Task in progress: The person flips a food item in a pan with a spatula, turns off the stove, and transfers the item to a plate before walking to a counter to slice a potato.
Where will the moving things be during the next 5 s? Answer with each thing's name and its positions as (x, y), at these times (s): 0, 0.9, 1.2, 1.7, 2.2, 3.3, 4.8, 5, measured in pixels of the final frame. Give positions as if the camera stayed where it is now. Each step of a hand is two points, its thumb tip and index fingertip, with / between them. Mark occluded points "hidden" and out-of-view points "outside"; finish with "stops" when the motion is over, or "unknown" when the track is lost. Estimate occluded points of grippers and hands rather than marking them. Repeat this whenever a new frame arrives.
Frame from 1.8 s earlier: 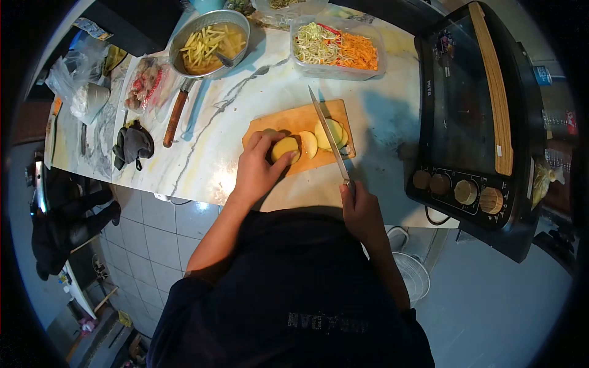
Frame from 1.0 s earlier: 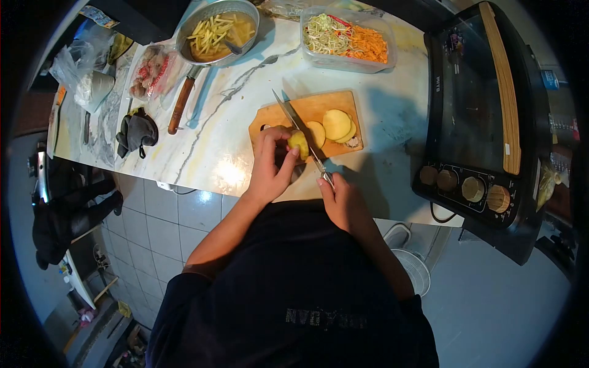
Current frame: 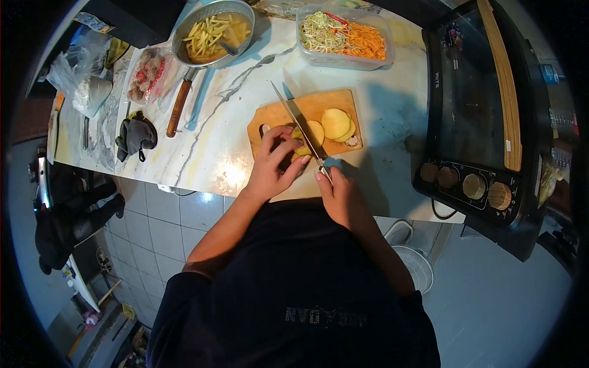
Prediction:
kitchen knife: (302, 132) (315, 126) (305, 130) (297, 131) (296, 130) (292, 126) stops
potato chunk: (298, 142) (293, 136) (286, 134) (292, 138) stops
left hand: (302, 153)/(297, 139) (297, 129)/(283, 127) (288, 118)/(272, 127) (292, 134)/(286, 127) (292, 139)/(286, 132) (292, 139)/(288, 132) (291, 139)/(288, 127) (293, 139)/(288, 126)

